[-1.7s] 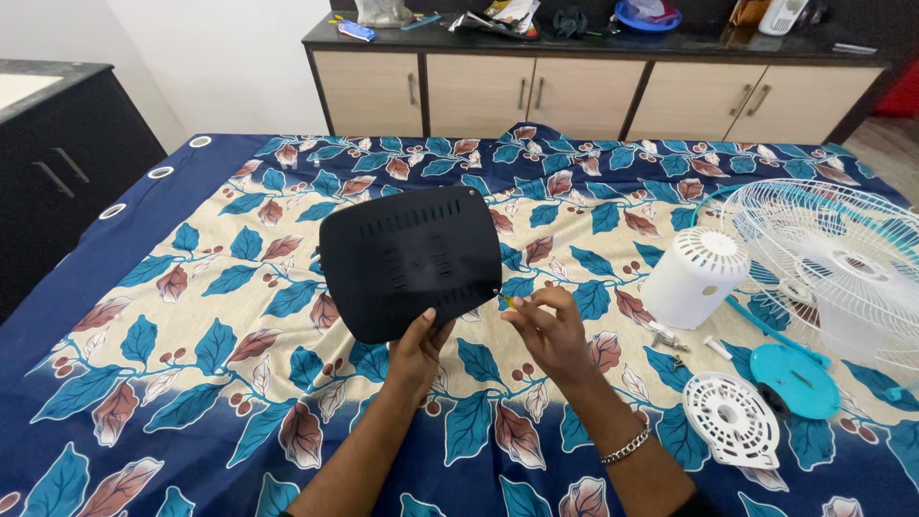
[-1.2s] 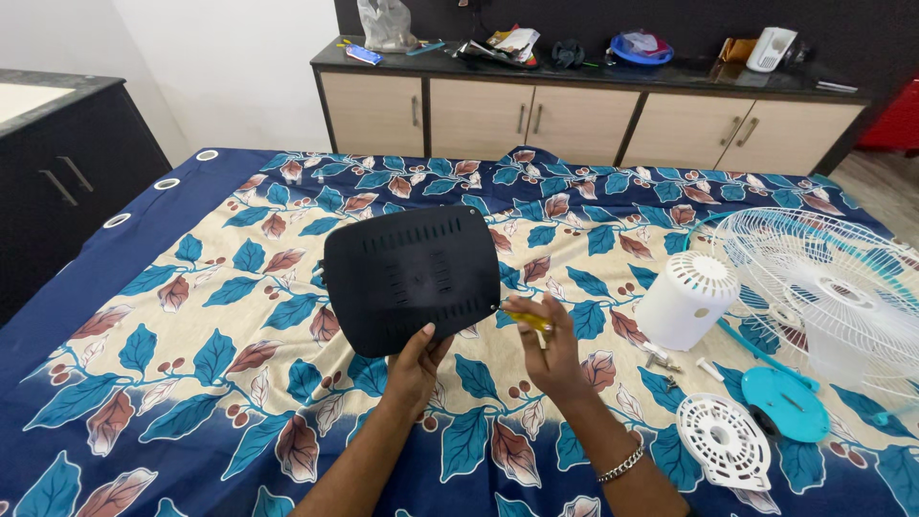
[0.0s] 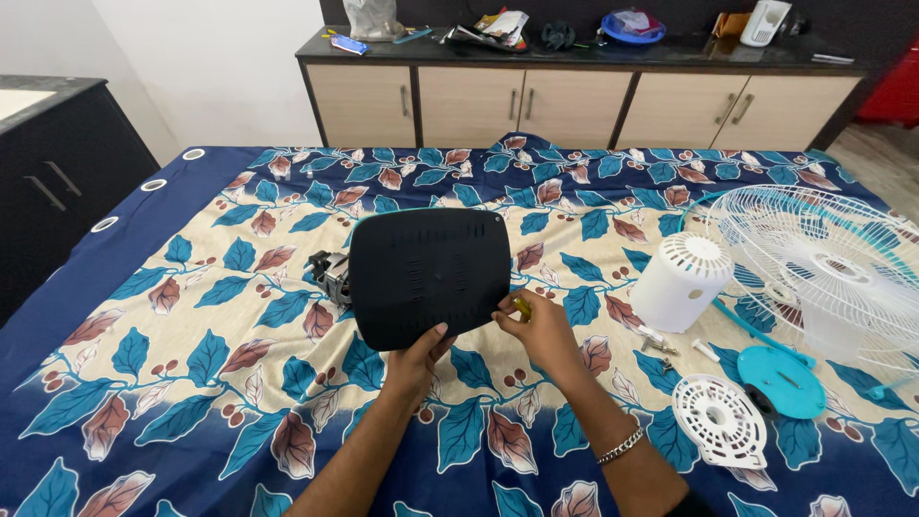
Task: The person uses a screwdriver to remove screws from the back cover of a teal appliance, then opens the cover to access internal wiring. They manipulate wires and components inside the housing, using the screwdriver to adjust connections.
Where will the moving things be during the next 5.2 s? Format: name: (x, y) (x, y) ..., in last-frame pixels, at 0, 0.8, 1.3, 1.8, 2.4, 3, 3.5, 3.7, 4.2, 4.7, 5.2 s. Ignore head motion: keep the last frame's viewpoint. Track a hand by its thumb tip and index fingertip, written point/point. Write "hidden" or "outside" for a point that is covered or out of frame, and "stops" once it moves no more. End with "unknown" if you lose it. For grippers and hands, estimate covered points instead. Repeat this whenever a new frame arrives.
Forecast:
yellow-handled screwdriver: (521, 306) (545, 297) (555, 313) (565, 296) (513, 262) (520, 261) (516, 256) (518, 253) (521, 243) (517, 252) (501, 254)
black vented base cover: (429, 277) (432, 278) (426, 277) (411, 284) (405, 284) (403, 282) (406, 282) (414, 281) (427, 282) (417, 282) (411, 282)
teal fan base with motor: (339, 273) (341, 274) (335, 273) (319, 268) (314, 266) (309, 266) (313, 266) (318, 269) (332, 274) (321, 269) (318, 267)
small silver screw: (498, 218) (500, 221) (494, 218) (484, 233) (472, 229) (473, 230) (476, 229) (483, 231) (498, 243) (486, 233) (481, 235)
left hand: (442, 325)/(443, 313) (446, 323)/(442, 314) (442, 323)/(441, 312) (406, 314)/(428, 308) (398, 316)/(421, 306) (398, 314)/(421, 305) (403, 314)/(419, 306) (413, 316)/(422, 306) (424, 320)/(432, 310) (415, 318)/(428, 308) (408, 318)/(422, 307)
right hand: (493, 315)/(503, 305) (524, 309)/(528, 301) (539, 328)/(540, 321) (580, 270)/(563, 281) (504, 263)/(512, 253) (512, 258)/(522, 251) (504, 252)/(517, 251) (501, 248)/(522, 241) (508, 247)/(520, 228) (521, 260)/(538, 220) (498, 265)/(508, 246)

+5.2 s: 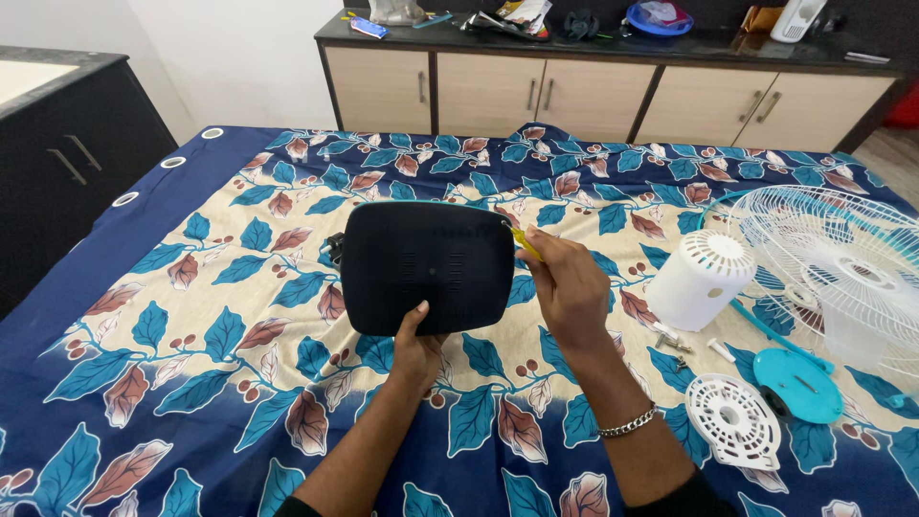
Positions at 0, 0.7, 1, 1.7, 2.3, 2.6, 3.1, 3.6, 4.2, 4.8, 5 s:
yellow-handled screwdriver: (524, 243) (528, 253) (528, 264) (514, 246) (537, 242) (540, 248) (535, 251) (556, 249) (563, 257) (552, 253) (547, 257)
teal fan base with motor: (336, 250) (343, 256) (339, 252) (339, 250) (339, 249) (342, 251) (347, 255) stops
small silver screw: (504, 223) (519, 243) (515, 236) (486, 218) (513, 228) (517, 233) (523, 238) (524, 238) stops
left hand: (423, 304)/(438, 294) (429, 315)/(437, 307) (425, 314)/(433, 306) (412, 309)/(419, 299) (429, 313)/(436, 309) (431, 315)/(437, 311) (435, 312)/(440, 309) (432, 312)/(440, 306) (433, 305)/(441, 293) stops
right hand: (520, 254)/(532, 234) (533, 270)/(531, 254) (517, 279)/(533, 251) (527, 272)/(526, 257) (536, 251)/(542, 229) (532, 255)/(542, 228) (532, 264)/(534, 232) (543, 250)/(559, 242) (551, 256)/(564, 254) (566, 270)/(560, 253) (557, 275)/(549, 258)

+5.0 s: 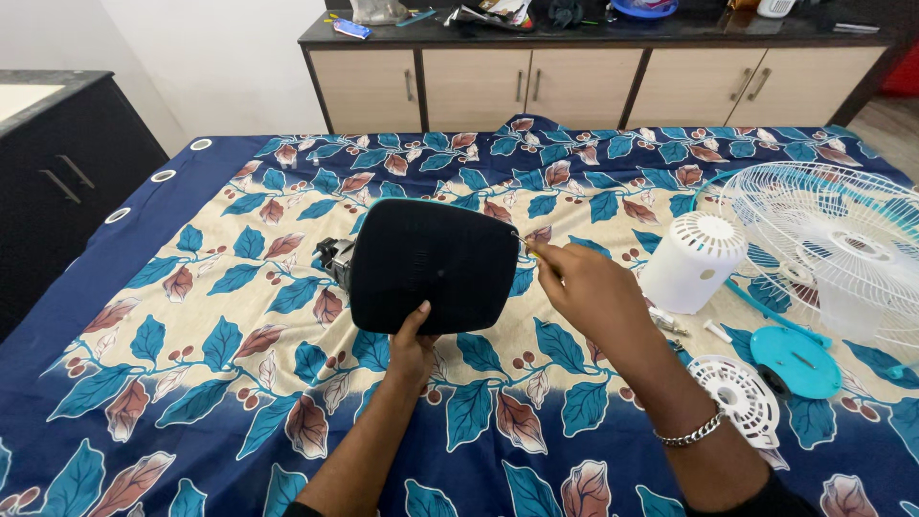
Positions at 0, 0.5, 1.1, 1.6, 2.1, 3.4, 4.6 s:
right hand: (542, 266)/(533, 249) (558, 254)/(568, 275) (553, 262)/(567, 260) (539, 255)/(537, 234) (559, 250)/(575, 255) (530, 262)/(541, 239) (547, 259)/(544, 240)

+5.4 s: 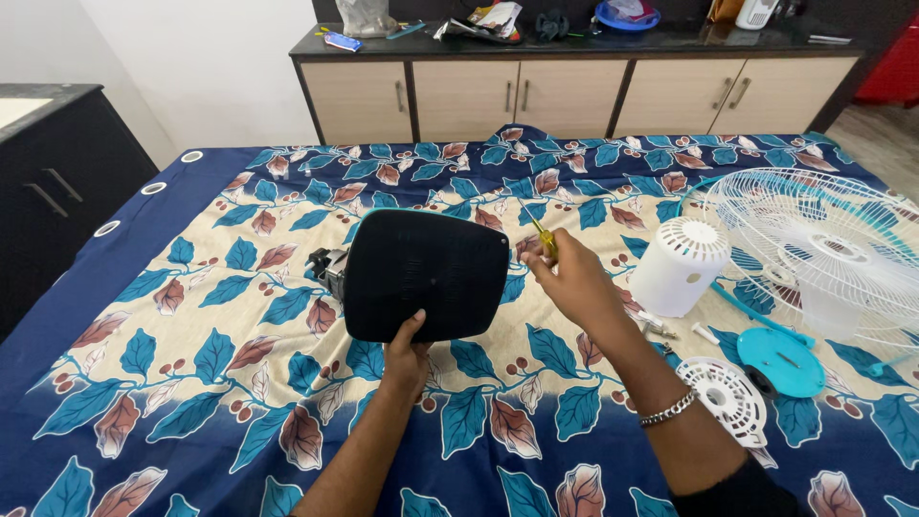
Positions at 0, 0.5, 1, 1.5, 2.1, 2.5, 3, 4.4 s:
yellow-handled screwdriver: (544, 238) (522, 219) (504, 236) (497, 234) (518, 230) (507, 235) (544, 249) (513, 278)
teal fan base with motor: (332, 270) (335, 269) (336, 270) (336, 270) (338, 270) (337, 270) (335, 270) (400, 233)
left hand: (421, 314)/(420, 299) (423, 314)/(421, 299) (424, 314)/(425, 300) (424, 313)/(425, 300) (425, 314)/(425, 300) (425, 314)/(425, 301) (423, 312)/(419, 298) (393, 307)/(330, 289)
right hand: (528, 257)/(549, 262) (500, 247)/(520, 242) (505, 253)/(514, 241) (506, 255)/(510, 243) (502, 249)/(526, 247) (508, 249)/(519, 242) (532, 277)/(545, 272) (486, 300)/(505, 286)

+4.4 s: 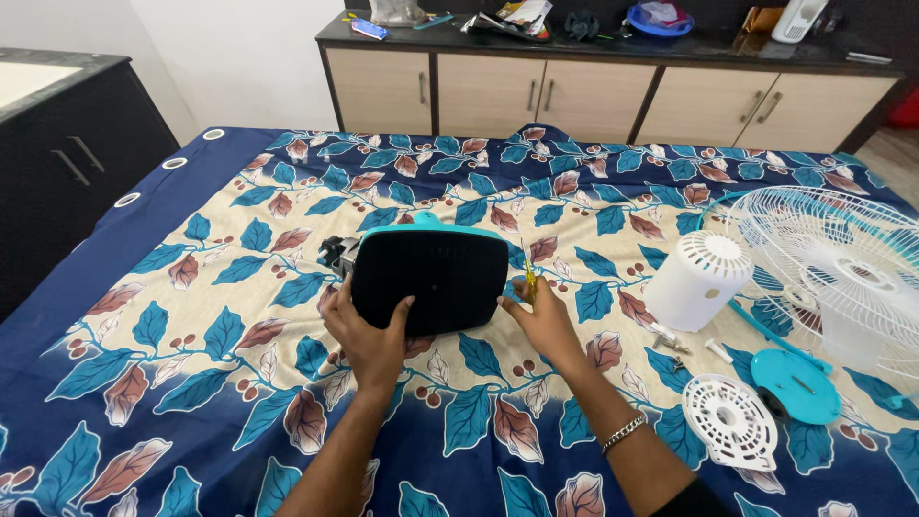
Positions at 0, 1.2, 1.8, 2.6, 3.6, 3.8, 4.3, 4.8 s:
yellow-handled screwdriver: (530, 279) (562, 277) (595, 292) (545, 321) (560, 322) (565, 316) (536, 324) (541, 327)
black vented base cover: (429, 281) (482, 332) (482, 397) stops
teal fan base with motor: (421, 225) (432, 280) stops
left hand: (409, 299)/(349, 276) (444, 379)/(454, 350) (401, 438)/(452, 430) (406, 387)/(396, 362) (413, 357)/(406, 347) (414, 357)/(407, 347) (436, 360)/(430, 354) (455, 370)/(452, 361)
right hand: (501, 299)/(520, 287) (549, 291)/(543, 289) (579, 320)/(586, 304) (550, 335)/(558, 329) (576, 346)/(576, 340) (574, 345)/(578, 337) (540, 353)/(549, 347) (540, 353)/(559, 345)

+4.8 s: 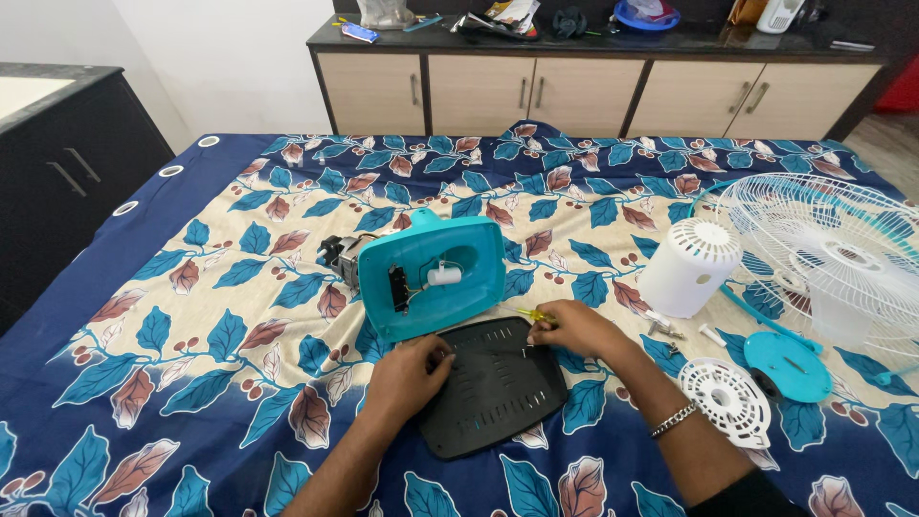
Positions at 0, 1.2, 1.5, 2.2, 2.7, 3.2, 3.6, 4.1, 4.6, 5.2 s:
yellow-handled screwdriver: (534, 316) (535, 316) (547, 310) (558, 311) (558, 306) (552, 307) (517, 301) (478, 297) (491, 276) (529, 259)
black vented base cover: (485, 386) (485, 386) (482, 389) (484, 385) (483, 384) (466, 390) (394, 405) (264, 391) (167, 383) (171, 388)
small silver screw: (524, 352) (524, 352) (524, 352) (519, 360) (519, 363) (522, 369) (460, 385) (318, 357) hidden hidden
small silver screw: hidden (529, 349) (528, 344) (520, 349) (523, 351) (520, 353) (462, 367) (318, 340) hidden hidden
left hand: (450, 361)/(447, 352) (437, 347)/(431, 341) (419, 356)/(398, 355) (415, 372)/(395, 348) (417, 362)/(402, 347) (398, 359)/(404, 358) (329, 368)/(338, 363) (173, 391)/(184, 389) (80, 428)/(95, 431) (128, 391)/(82, 399)
right hand: (534, 342)/(552, 333) (530, 343)/(550, 336) (531, 334)/(556, 337) (543, 339)/(564, 332) (543, 337)/(563, 328) (534, 320)/(537, 331) (501, 316)/(502, 327) (460, 312)/(465, 321) (471, 290)/(476, 296) (495, 270)/(513, 267)

